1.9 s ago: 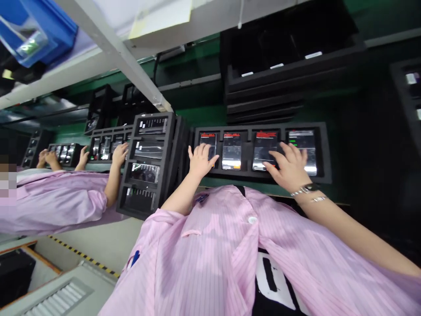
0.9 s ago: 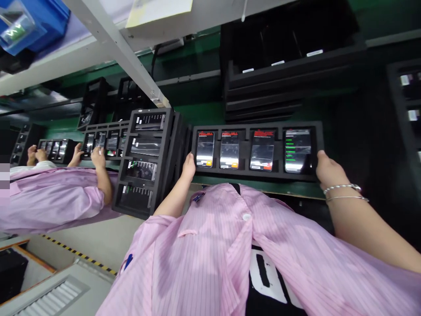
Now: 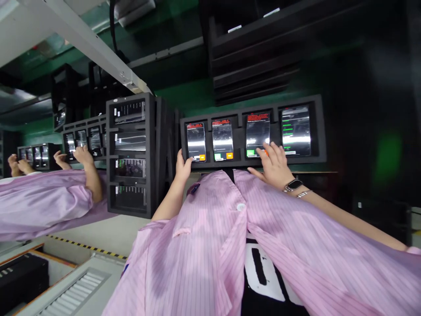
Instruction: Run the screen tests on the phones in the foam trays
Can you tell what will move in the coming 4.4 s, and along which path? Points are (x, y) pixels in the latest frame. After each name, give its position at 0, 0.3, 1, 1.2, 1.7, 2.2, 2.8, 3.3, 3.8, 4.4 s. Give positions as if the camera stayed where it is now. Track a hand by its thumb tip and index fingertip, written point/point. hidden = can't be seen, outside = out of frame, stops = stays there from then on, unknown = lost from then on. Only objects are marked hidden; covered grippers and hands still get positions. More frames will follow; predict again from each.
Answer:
left hand: (190, 156)/(184, 147) (189, 156)/(184, 147) (207, 161)/(201, 149) (225, 167)/(223, 158) (222, 161)/(216, 148) (216, 164)/(211, 154) (199, 165)/(191, 155) (218, 167)/(215, 154) (219, 162)/(215, 149) (219, 161)/(211, 147)
right hand: (251, 167)/(257, 148) (250, 167)/(260, 148) (254, 167)/(262, 146) (255, 166)/(262, 147) (251, 164)/(254, 148) (251, 164)/(253, 150) (248, 166)/(252, 150) (247, 167)/(255, 147) (249, 163)/(251, 147) (275, 165)/(285, 147)

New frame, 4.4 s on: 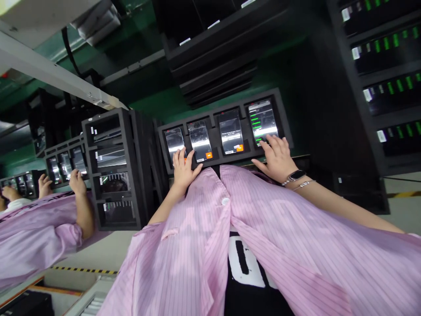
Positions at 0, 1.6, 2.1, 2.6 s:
smartphone: (263, 123) hidden (254, 121) (252, 121)
left hand: (202, 164)/(193, 151) (176, 145)/(174, 143) unknown

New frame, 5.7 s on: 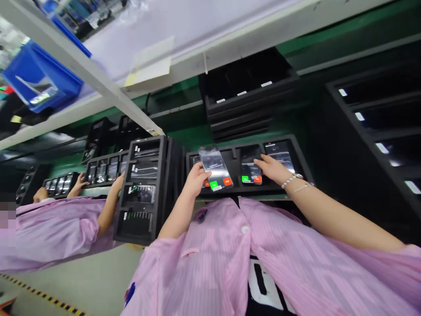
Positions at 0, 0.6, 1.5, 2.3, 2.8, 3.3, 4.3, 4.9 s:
smartphone: (215, 168) (228, 167) stops
left hand: (210, 170)/(206, 165) (224, 178)/(221, 168) (204, 192)/(196, 180) (228, 185)/(223, 176) (227, 180)/(221, 169) (226, 181)/(222, 169) (205, 179)/(198, 171) (211, 146)/(208, 145)

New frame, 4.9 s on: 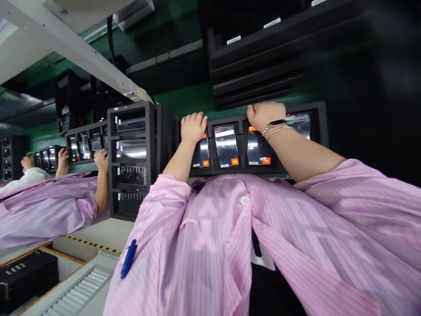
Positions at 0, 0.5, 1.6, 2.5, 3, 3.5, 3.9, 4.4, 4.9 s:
left hand: (208, 116)/(205, 114) (236, 109)/(234, 103) (202, 163)/(193, 154) (186, 166)/(174, 154) (197, 174)/(190, 161) (223, 168)/(219, 152) (193, 168)/(181, 158) (198, 175)/(188, 161) (218, 174)/(211, 158)
right hand: (250, 107)/(256, 113) (268, 108)/(262, 105) (241, 170)/(238, 155) (333, 150)/(342, 142) (302, 157)/(328, 144) (274, 166)/(287, 146) (315, 157)/(339, 145) (300, 160)/(329, 146) (256, 172)/(248, 164)

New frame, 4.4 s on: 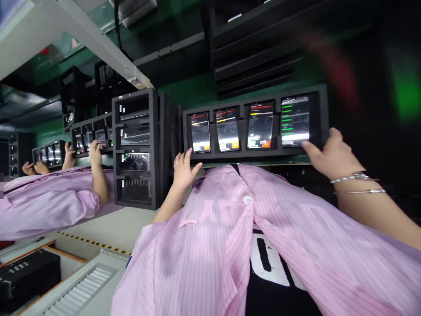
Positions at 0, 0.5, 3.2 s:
black four-slot foam tray: (246, 128) (248, 128) (263, 107)
smartphone: (201, 133) (201, 132) (190, 119)
smartphone: (227, 130) (228, 131) (230, 112)
smartphone: (260, 126) (261, 126) (291, 97)
smartphone: (295, 121) (297, 122) (380, 76)
left hand: (200, 163)/(190, 149) (219, 160)/(213, 145) (180, 150)/(175, 137)
right hand: (302, 143)/(331, 128) (258, 156)/(250, 150) unknown

